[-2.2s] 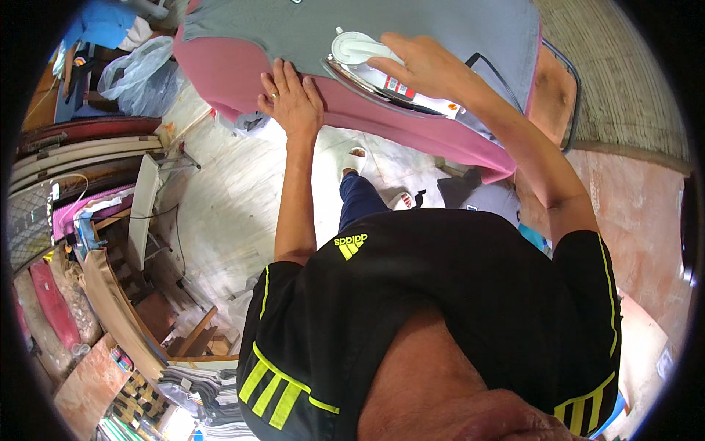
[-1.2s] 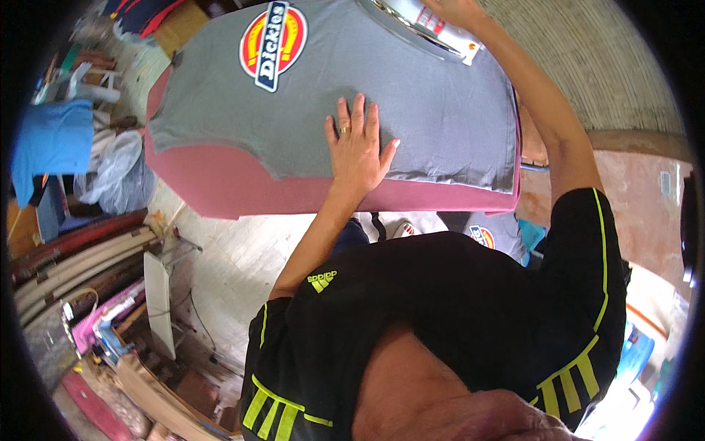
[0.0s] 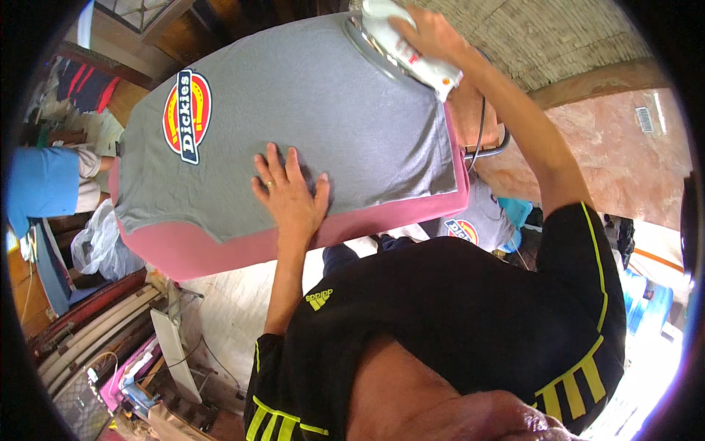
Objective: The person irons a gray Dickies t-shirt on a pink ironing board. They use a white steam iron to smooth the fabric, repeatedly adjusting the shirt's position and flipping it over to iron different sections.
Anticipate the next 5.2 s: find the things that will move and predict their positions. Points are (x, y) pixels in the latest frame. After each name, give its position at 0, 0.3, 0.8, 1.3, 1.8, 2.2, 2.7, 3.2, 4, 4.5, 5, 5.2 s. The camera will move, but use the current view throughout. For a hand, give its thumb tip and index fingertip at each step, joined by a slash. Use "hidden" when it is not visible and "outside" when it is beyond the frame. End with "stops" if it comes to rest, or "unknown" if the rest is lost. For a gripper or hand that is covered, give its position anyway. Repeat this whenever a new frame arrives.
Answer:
white steam iron: (403, 49) (430, 55) (412, 100) (398, 167) (426, 186) (301, 210) (268, 209) (291, 57) (410, 20) (408, 103) (413, 90) (403, 157)
left hand: (322, 177)/(295, 146) (392, 185)/(369, 149) (367, 178)/(333, 154) (303, 196)/(267, 186) (303, 197)/(270, 187) (252, 236)/(229, 233) (232, 227)/(224, 234) (285, 145)/(252, 125) (294, 152)/(260, 126) (285, 154)/(252, 128) (280, 153)/(248, 127) (279, 148)/(249, 121)
right hand: (391, 20)/(406, 18) (426, 25)/(434, 17) (400, 63)/(405, 54) (379, 163)/(388, 141) (428, 187)/(435, 168) (288, 214)/(298, 191) (265, 212)/(274, 192) (269, 36)/(288, 24) outside (403, 92)/(413, 77) (373, 40)/(383, 34) (396, 154)/(400, 129)

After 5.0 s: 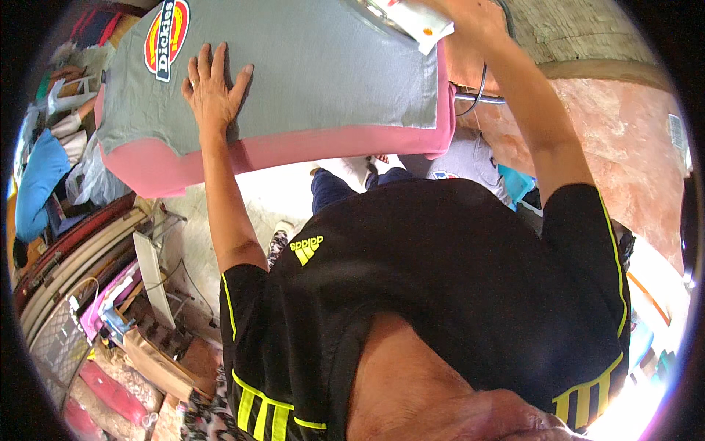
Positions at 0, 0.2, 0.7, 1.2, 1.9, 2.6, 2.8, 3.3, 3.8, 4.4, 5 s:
white steam iron: (408, 18) (374, 77) (308, 110) (206, 114) (169, 135) (111, 137) (107, 139) (151, 132) (148, 134) (112, 132) (110, 139)
gray sleeveless Dickies t-shirt: (281, 64) (281, 64) (281, 64) (276, 33) (275, 30) (213, 39) (215, 34) (259, 43) (255, 41) (219, 38) (224, 41)
left hand: (252, 70)/(225, 45) (251, 65)/(225, 39) (214, 121)/(193, 109) (127, 127)/(112, 130) (115, 121)/(119, 126) (105, 134)/(108, 132) (105, 139)/(106, 135) (118, 123)/(115, 130) (114, 127)/(116, 129) (110, 144)/(114, 142) (109, 129)/(115, 129)
right hand: outside (364, 71)/(376, 48) (301, 108)/(312, 88) (197, 113)/(213, 93) (164, 132)/(176, 117) (104, 137)/(115, 120) (101, 141)/(110, 123) (142, 132)/(160, 113) (140, 133)/(155, 116) (101, 130)/(113, 115) (103, 139)/(111, 122)

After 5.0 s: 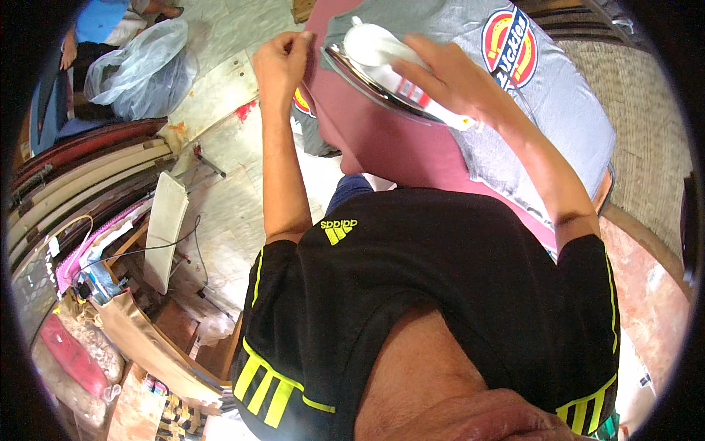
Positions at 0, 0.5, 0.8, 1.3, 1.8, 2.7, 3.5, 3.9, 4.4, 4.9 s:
white steam iron: (394, 73) (450, 107) (481, 174) (465, 125) (508, 153) (531, 130) (545, 145) (552, 138) (540, 149) (581, 151)
gray sleeveless Dickies t-shirt: (523, 101) (520, 114) (503, 114) (491, 115) stops
left hand: (306, 33)/(302, 39) (339, 30)/(319, 29) (337, 33)/(316, 34) (393, 50)/(371, 19) (440, 83)/(436, 52) (442, 89)/(442, 57) (439, 88)/(437, 57) (493, 109)/(496, 80) (471, 92)/(472, 64) (498, 118)/(505, 83)
right hand: (393, 65)/(405, 52) (461, 100)/(468, 85) (500, 182)/(505, 175) (477, 134)/(489, 121) (524, 174)/(529, 157) (556, 163)/(558, 138) (566, 166)/(566, 151) (566, 136)/(563, 131) (549, 147)/(547, 135) (593, 145)/(595, 142)

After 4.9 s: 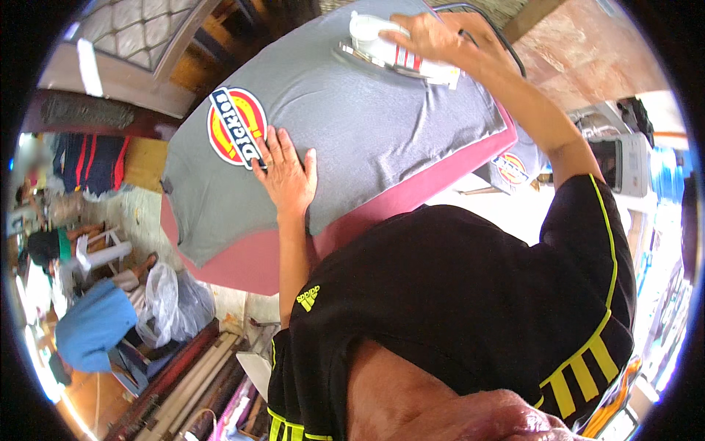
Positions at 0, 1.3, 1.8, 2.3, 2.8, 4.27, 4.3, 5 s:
white steam iron: (397, 53) (495, 56) (495, 51) (506, 52) stops
gray sleeveless Dickies t-shirt: (319, 127) (319, 127) (330, 132) (330, 139) (331, 132) (327, 121) (330, 123) (357, 169)
left hand: (310, 152)/(279, 131) (444, 61)/(456, 53) (449, 50)/(454, 47) (448, 34)/(444, 26) (308, 191)/(296, 187) (201, 261)/(199, 249) (202, 264)/(199, 252) (270, 310)/(268, 300)
right hand: (386, 37)/(391, 27) (498, 38)/(500, 32) (490, 38)/(492, 16) (442, 85)/(427, 87) (490, 105)/(476, 100) (531, 126)/(523, 113) (534, 128)/(525, 116) (536, 199)/(531, 193)

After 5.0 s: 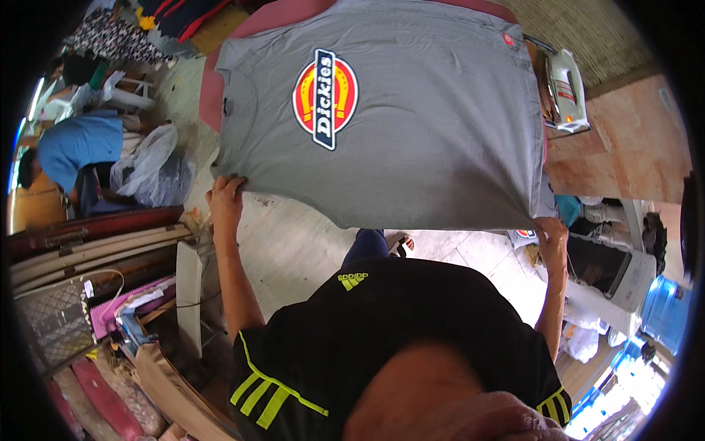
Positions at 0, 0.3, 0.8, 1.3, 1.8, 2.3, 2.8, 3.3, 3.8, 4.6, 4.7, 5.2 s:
gray sleeveless Dickies t-shirt: (391, 119) (377, 82) (366, 80) (357, 75) (357, 64) (367, 75) (460, 84) stops
left hand: (238, 191)/(242, 179) (228, 124)/(226, 117) (243, 59)/(237, 52) (225, 57)/(223, 62) (248, 41)/(233, 33) (334, 48)/(319, 26) (363, 31)/(357, 9) (371, 20)/(358, 1) (373, 18)/outside (366, 21)/(357, 3) (367, 23)/(359, 4) (378, 18)/outside
right hand: (539, 231)/(537, 222) (497, 146)/(496, 134) (366, 13)/outside (358, 12)/(361, 9) (359, 10)/(360, 5) (360, 12)/(362, 6) (413, 19)/(412, 7) (489, 143)/(492, 133) (644, 219)/(628, 191) outside/(649, 322) outside/(607, 369) outside

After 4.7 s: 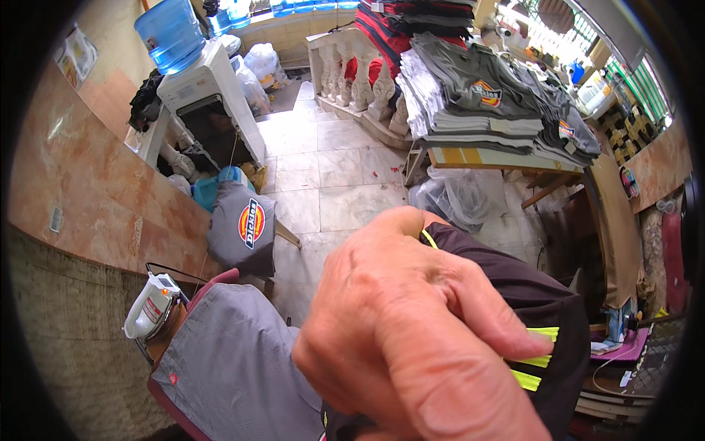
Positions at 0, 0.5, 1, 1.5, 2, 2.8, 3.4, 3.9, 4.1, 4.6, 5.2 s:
gray sleeveless Dickies t-shirt: (245, 380) (245, 380) (245, 380) (245, 380) (245, 380) (245, 380) (292, 396) (303, 390) (303, 390) (308, 391) (317, 399)
left hand: outside outside (269, 439)/outside outside outside outside outside outside outside outside outside
right hand: (535, 408)/outside (588, 385)/(529, 436) (585, 353)/(530, 399) (500, 336)/(450, 368) (367, 87)/(273, 172) (186, 386)/(180, 391) (157, 373)/(154, 372) (241, 422)/(229, 435) (234, 418)/(222, 431) outside outside

